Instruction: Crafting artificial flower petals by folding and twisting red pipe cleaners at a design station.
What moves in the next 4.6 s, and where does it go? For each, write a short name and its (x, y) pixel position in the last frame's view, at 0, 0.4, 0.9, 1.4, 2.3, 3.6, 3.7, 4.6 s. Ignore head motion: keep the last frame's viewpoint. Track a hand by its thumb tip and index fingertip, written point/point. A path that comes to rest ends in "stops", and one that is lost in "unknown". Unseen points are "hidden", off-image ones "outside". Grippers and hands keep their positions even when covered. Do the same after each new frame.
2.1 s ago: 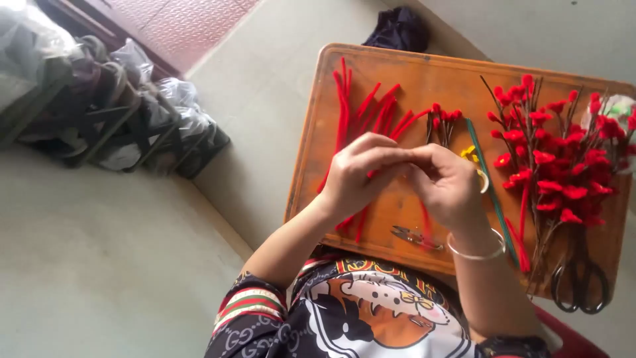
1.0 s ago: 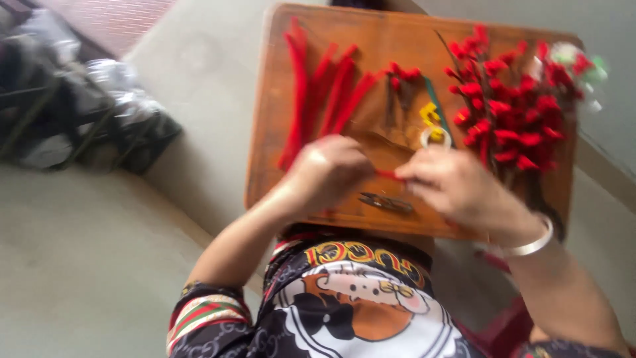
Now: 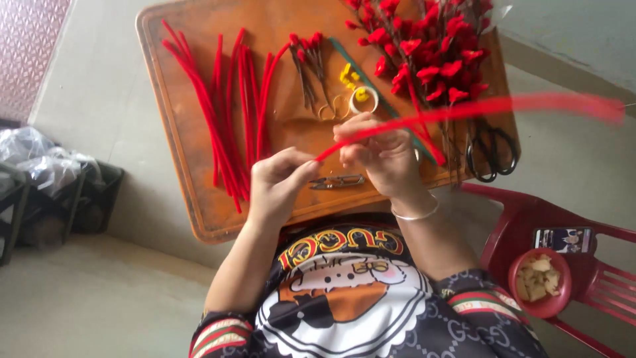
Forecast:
red pipe cleaner: (457, 110) (448, 130) (441, 131) (328, 93) (331, 245) (340, 246) stops
left hand: (323, 164)/(321, 164) (271, 163)/(328, 164) (282, 169)/(323, 174) (325, 173)/(321, 185) (332, 188)/(331, 189) (333, 190)/(329, 197) (324, 186)/(321, 193) (335, 189)/(332, 191)
right hand: (344, 150)/(340, 137) (347, 154)/(341, 149) (326, 161)/(323, 161) (323, 150)/(331, 143) (332, 175)/(330, 169) (338, 191)/(331, 181) (335, 188)/(329, 183) (336, 184)/(325, 180)

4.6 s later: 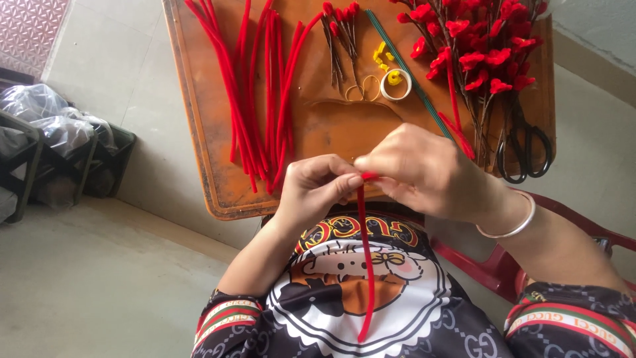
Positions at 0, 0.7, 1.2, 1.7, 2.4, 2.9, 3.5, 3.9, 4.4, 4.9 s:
red pipe cleaner: (365, 237) (389, 206) (400, 211) (396, 125) (331, 121) (341, 201) (353, 159) (350, 156) (342, 189) (349, 180)
left hand: (362, 178)/(359, 180) (353, 166)/(351, 163) (348, 160)/(346, 159) (325, 141)/(326, 144) (337, 146)/(339, 148) (358, 182)/(352, 162) (355, 166)/(352, 158) (352, 159)/(349, 154) (354, 167)/(347, 165) (359, 168)/(354, 165)
right hand: (368, 174)/(358, 169) (359, 185)/(358, 139) (353, 164)/(338, 136) (357, 167)/(358, 156) (347, 144)/(354, 139) (358, 166)/(354, 167) (362, 152)/(367, 143) (360, 150)/(356, 149) (360, 165)/(350, 167) (358, 166)/(361, 165)

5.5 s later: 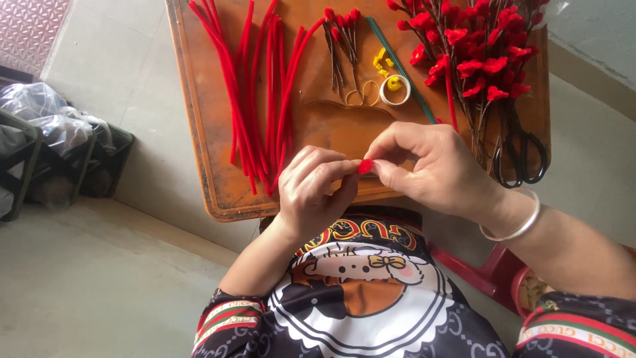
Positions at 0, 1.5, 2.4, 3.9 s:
red pipe cleaner: (365, 166) (356, 159) (333, 151) (356, 144)
left hand: (359, 169)/(359, 167) (346, 162)/(350, 163) (336, 153)/(331, 151) (338, 149)/(334, 145)
right hand: (374, 165)/(368, 162) (347, 162)/(351, 158) (339, 172)/(336, 137) (353, 144)/(356, 141)

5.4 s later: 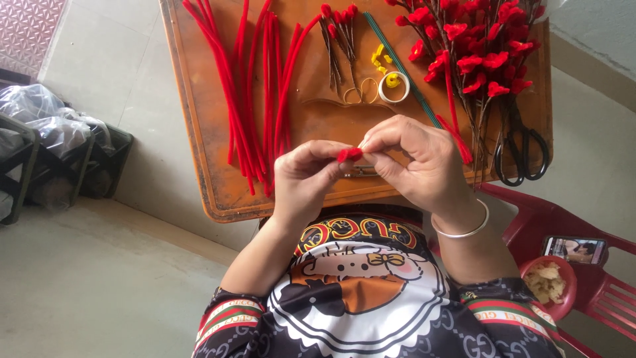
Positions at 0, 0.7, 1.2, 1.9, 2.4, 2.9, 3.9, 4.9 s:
red pipe cleaner: (349, 155) (348, 153) (350, 150) (337, 148) (346, 149) (346, 153) (350, 162) (348, 173)
left hand: (355, 165)/(348, 152) (347, 156)/(345, 155) (347, 154)/(345, 153) (343, 152)/(335, 150) (346, 157)/(345, 156) (354, 161)/(349, 160) (359, 168)/(349, 167) (355, 183)/(350, 184)
right hand: (361, 152)/(366, 152) (366, 153)/(362, 147) (362, 152)/(357, 141) (359, 155)/(348, 147) (360, 163)/(354, 161) (358, 161)/(355, 160) (358, 150)/(365, 152) (362, 185)/(363, 187)

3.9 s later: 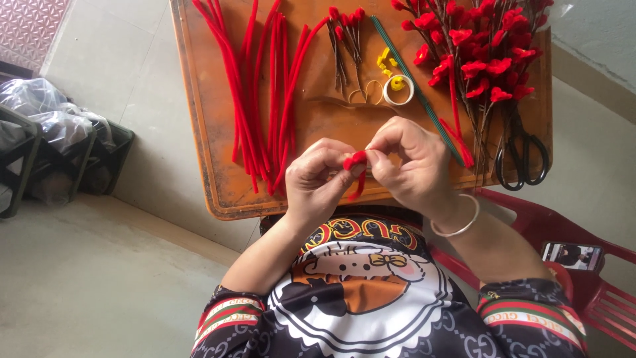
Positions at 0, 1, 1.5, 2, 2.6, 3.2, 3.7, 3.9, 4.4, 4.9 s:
red pipe cleaner: (357, 160) (355, 171) (364, 178) (376, 169) (347, 148) (345, 144) (341, 143) (347, 143) (347, 158) (354, 159)
left hand: (365, 167)/(355, 165) (361, 181)/(355, 183) (366, 180)/(362, 178) (372, 167)/(369, 167) (349, 153)/(342, 157) (347, 149)/(341, 151) (332, 139)/(326, 143) (343, 145)/(333, 152) (345, 151)/(343, 151) (364, 170)/(356, 158)
right hand: (365, 149)/(372, 151) (370, 182)/(370, 184) (364, 171)/(369, 171) (378, 163)/(372, 159) (350, 166)/(356, 129) (366, 153)/(361, 123) (355, 153)/(357, 146) (360, 141)/(368, 136) (360, 160)/(359, 164) (368, 160)/(372, 157)

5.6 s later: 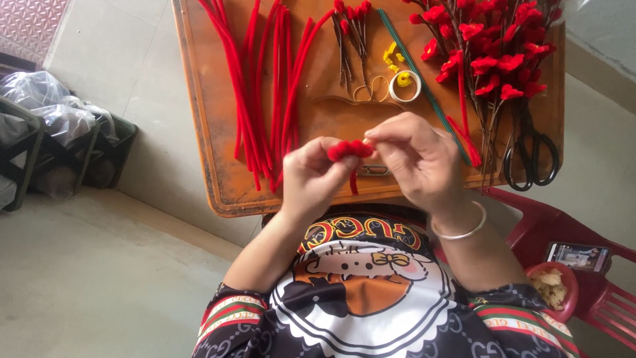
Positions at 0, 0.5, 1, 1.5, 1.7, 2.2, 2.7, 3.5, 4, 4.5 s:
red pipe cleaner: (351, 150) (356, 157) (368, 168) (374, 160) (361, 158) (348, 150) (338, 137) (343, 140) (349, 145) (353, 154)
left hand: (362, 158)/(355, 150) (367, 166)/(360, 165) (375, 170)/(371, 163) (374, 162)/(372, 154) (367, 158)/(361, 152) (360, 159)/(347, 159) (348, 143)/(337, 149) (349, 144)/(334, 153) (349, 144)/(346, 144) (358, 165)/(353, 159)
right hand: (374, 139)/(369, 139) (372, 167)/(373, 170) (382, 157)/(380, 159) (380, 148)/(373, 144) (373, 147)/(367, 146) (357, 158)/(358, 148) (340, 162)/(347, 130) (365, 135)/(378, 130) (370, 158)/(363, 159) (374, 155)/(380, 141)

